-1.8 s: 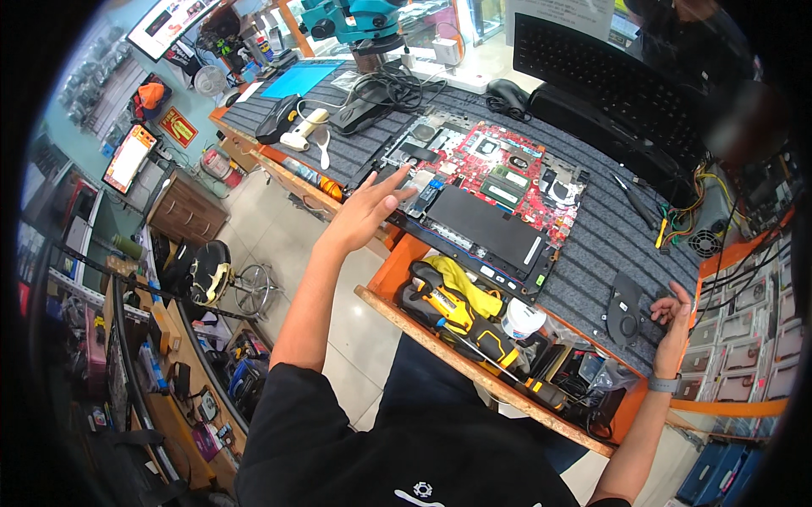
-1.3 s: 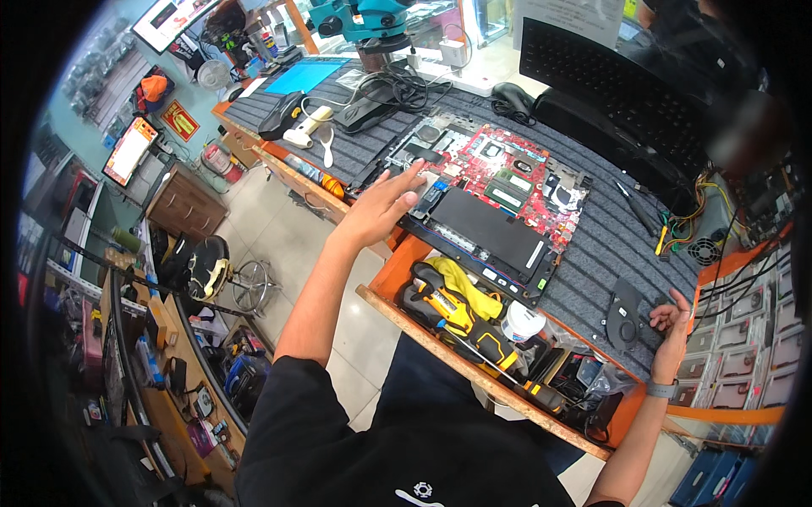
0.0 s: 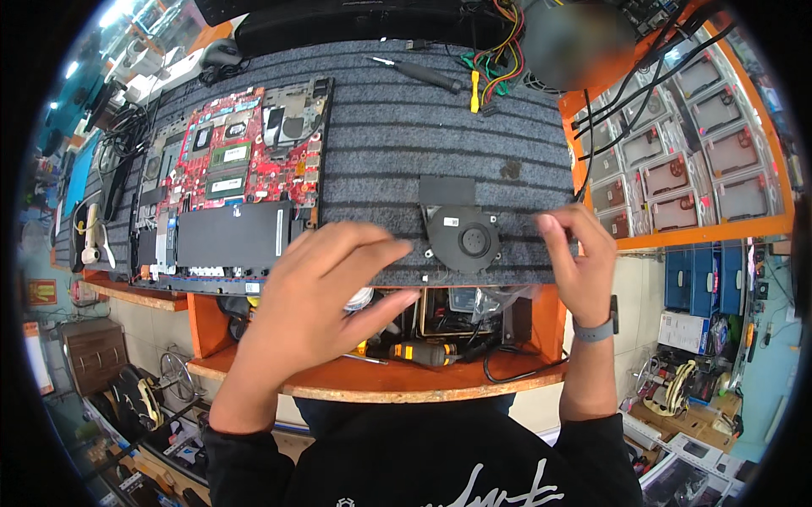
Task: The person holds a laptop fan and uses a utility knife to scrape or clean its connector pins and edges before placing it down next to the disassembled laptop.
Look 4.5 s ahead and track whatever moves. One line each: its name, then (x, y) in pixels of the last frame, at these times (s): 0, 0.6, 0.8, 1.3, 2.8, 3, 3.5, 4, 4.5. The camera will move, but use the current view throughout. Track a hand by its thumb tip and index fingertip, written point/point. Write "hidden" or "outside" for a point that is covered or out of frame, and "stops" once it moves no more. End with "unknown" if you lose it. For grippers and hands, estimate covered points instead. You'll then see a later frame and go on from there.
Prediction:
black laptop cooling fan: (462, 234) (462, 234) (462, 234) (462, 234) (462, 234) (471, 237) (450, 250) stops
orange and black utility knife: hidden hidden hidden hidden (533, 297) (587, 257) (569, 236) (563, 227) (567, 224)
left hand: (409, 304)/(401, 252) (261, 355)/(261, 349) (267, 355)/(264, 351) (276, 354)/(269, 347) (454, 311)/(458, 225) (474, 276)/(466, 204) (431, 304)/(443, 211) (428, 291)/(446, 207) (438, 289)/(446, 199)
right hand: (544, 221)/(547, 220) (373, 336)/(379, 324) (395, 314)/(403, 303) (392, 315)/(396, 309) (544, 337)/(527, 305) (611, 277)/(573, 250) (579, 272)/(574, 223) (571, 260)/(570, 210) (569, 256)/(567, 212)

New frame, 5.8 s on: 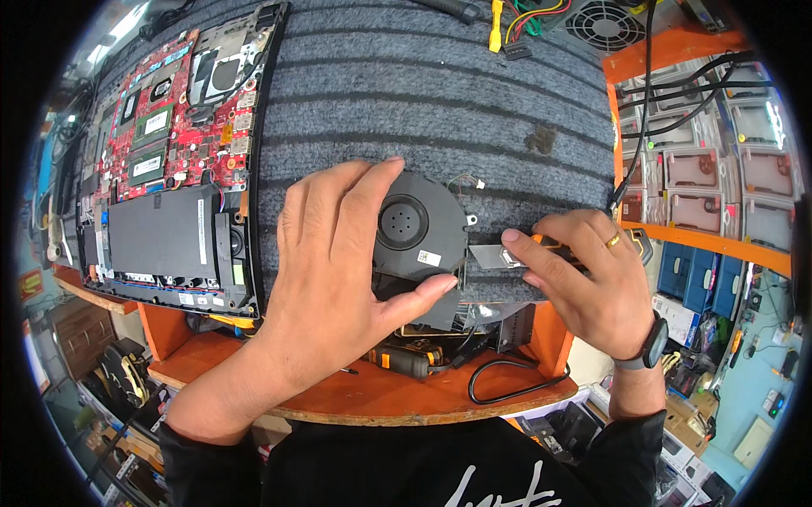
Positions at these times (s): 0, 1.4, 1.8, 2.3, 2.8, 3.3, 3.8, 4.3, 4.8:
left hand: (423, 278)/(395, 162) (417, 285)/(428, 181) stops

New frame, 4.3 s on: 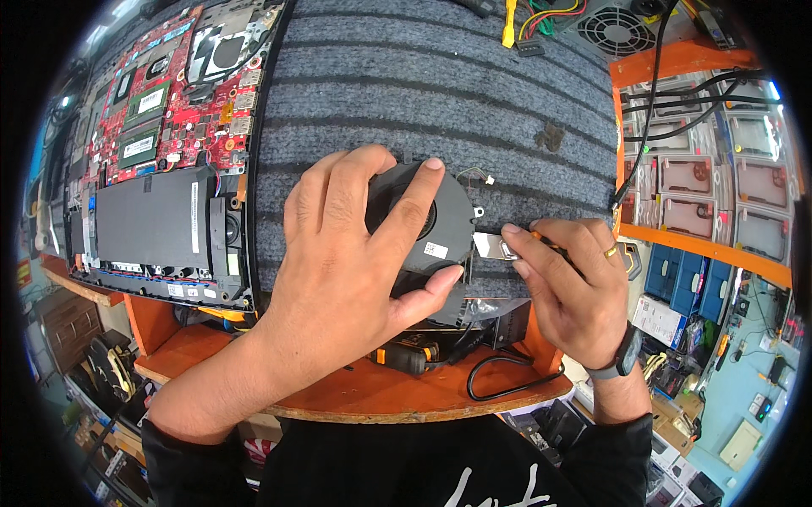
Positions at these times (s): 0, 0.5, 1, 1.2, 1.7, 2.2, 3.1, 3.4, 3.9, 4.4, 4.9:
black laptop cooling fan: (429, 233) (427, 232) (431, 230) (431, 230) (431, 230) (432, 230) (436, 244) (401, 258) stops
orange and black utility knife: (546, 242) (544, 241) (545, 239) (548, 239) (547, 238) (551, 238) (569, 260) (568, 200) (560, 177) (539, 194) hidden
right hand: (526, 266)/(514, 232) (524, 267)/(513, 232) (525, 264)/(513, 230) (525, 264)/(514, 231) (525, 264)/(514, 231) (524, 262)/(512, 228) (539, 275)/(532, 248) (541, 188)/(543, 153) (539, 178)/(538, 145) (490, 221)/(494, 207) (361, 206)/(329, 186)

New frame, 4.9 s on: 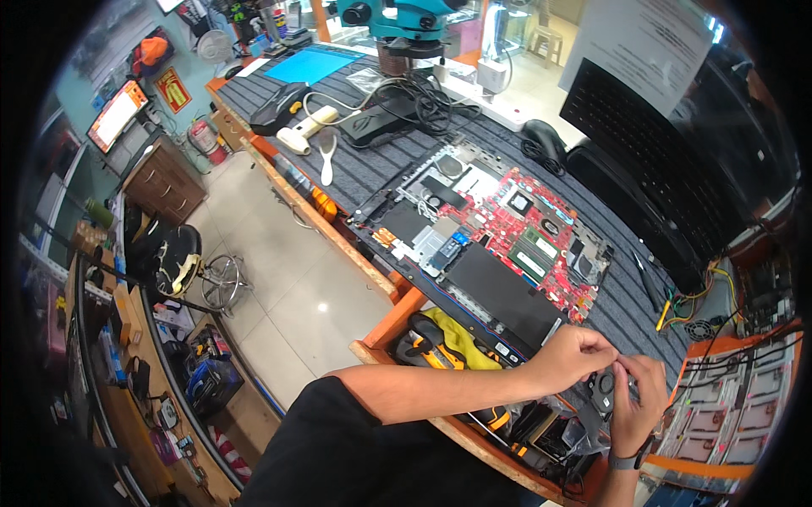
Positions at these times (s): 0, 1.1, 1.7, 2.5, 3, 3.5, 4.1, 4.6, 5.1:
orange wooden tool drawer: (485, 401) (485, 401) (485, 401) (485, 401) (485, 401) (485, 401) (485, 401) (501, 381) (458, 403)
left hand: (614, 353)/(612, 364) (602, 349)/(599, 366) (574, 374)/(594, 358) (348, 233)/(348, 229) (331, 215)/(336, 223) (470, 415)/(484, 391) (496, 453)/(495, 422) (473, 448)/(462, 421) (469, 472)/(455, 445)
right hand: (618, 370)/(624, 360) (612, 371)/(617, 365) (637, 320)/(640, 318) (638, 318)/(643, 318) (635, 315)/(642, 315) (632, 311)/(638, 310) (672, 354)/(674, 347) (598, 484)/(600, 482) outside

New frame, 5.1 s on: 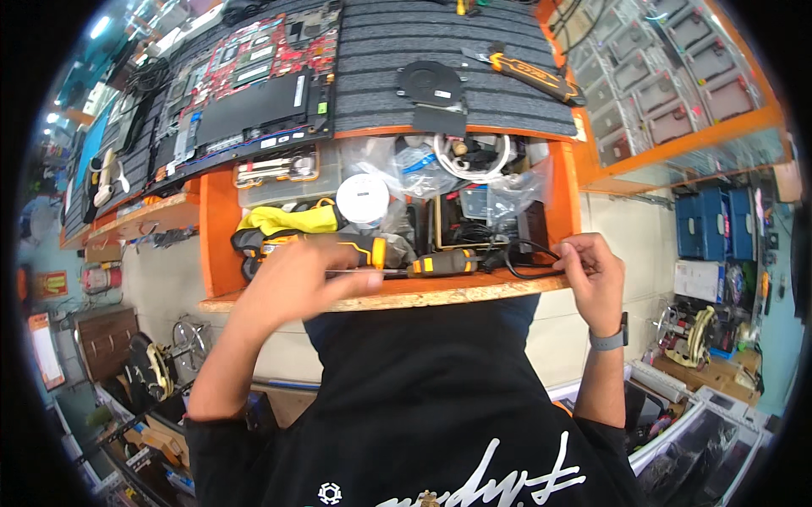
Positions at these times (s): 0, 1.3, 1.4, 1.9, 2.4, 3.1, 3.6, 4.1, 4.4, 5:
small white plastic jar: (363, 204) (564, 282) (567, 261) (551, 232) (561, 238) (534, 248) (495, 223) (513, 218) (485, 220) (376, 203)
round white jar lid: (363, 198) (560, 269) (559, 247) (538, 210) (550, 220) (532, 227) (457, 168) (415, 175) (420, 205) (332, 185)
left hand: (376, 284)/(349, 271) (559, 294)/(577, 219) (570, 277)/(562, 200) (537, 255)/(520, 158) (532, 240)/(540, 181) (511, 265)/(526, 192) (480, 155)/(472, 148) (387, 131)/(459, 148) (454, 200)/(446, 181) (364, 189)/(344, 180)
right hand: (566, 247)/(567, 246) (588, 231)/(543, 196) (589, 229)/(545, 194) (567, 196)/(536, 170) (560, 197)/(530, 171) (530, 178)/(504, 168) (525, 179)/(494, 166) (532, 178)/(499, 165) (512, 165)/(476, 155) (583, 147)/(565, 143)

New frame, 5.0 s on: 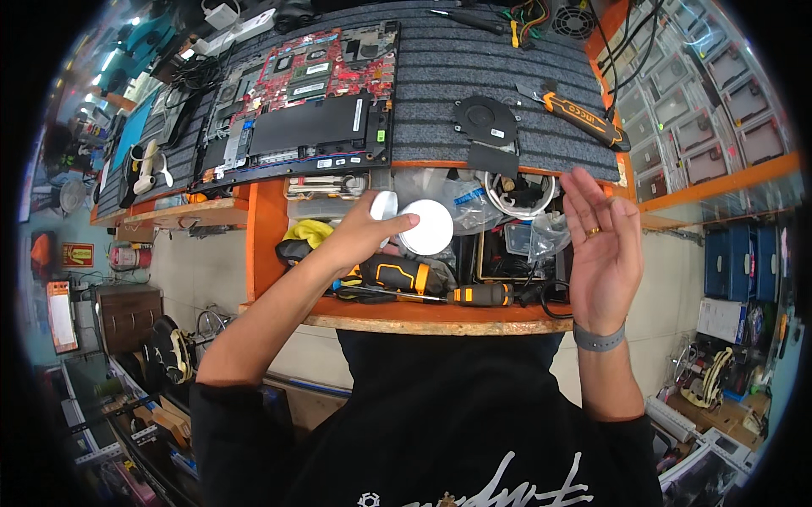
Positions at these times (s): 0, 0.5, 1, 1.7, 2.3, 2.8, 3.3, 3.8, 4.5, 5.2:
black laptop cooling fan: (487, 127) (487, 127) (487, 127) (487, 127) (487, 127) (487, 127) (487, 127) (498, 137) (493, 151) (493, 151)
orange and black utility knife: (582, 119) (582, 119) (582, 119) (582, 119) (582, 119) (582, 119) (574, 128) (588, 142) (585, 168) (579, 168)
round white jar lid: (384, 208) (394, 210) (332, 24) (355, 16) stops
left hand: (416, 217)/(395, 203) (415, 222)/(390, 198) (326, 19)/(316, 14) outside (415, 268)/(404, 233) (406, 268)/(397, 227) (495, 176)/(460, 120) (496, 182)/(494, 102) (497, 196)/(487, 117) (499, 195)/(489, 119)
right hand: (625, 204)/(609, 198) (633, 213)/(619, 209) (620, 156)/(613, 160) outside (367, 10)/(369, 10) outside (560, 128)/(562, 99) (586, 133)/(579, 109) (568, 172)/(549, 145) (566, 171)/(549, 147)

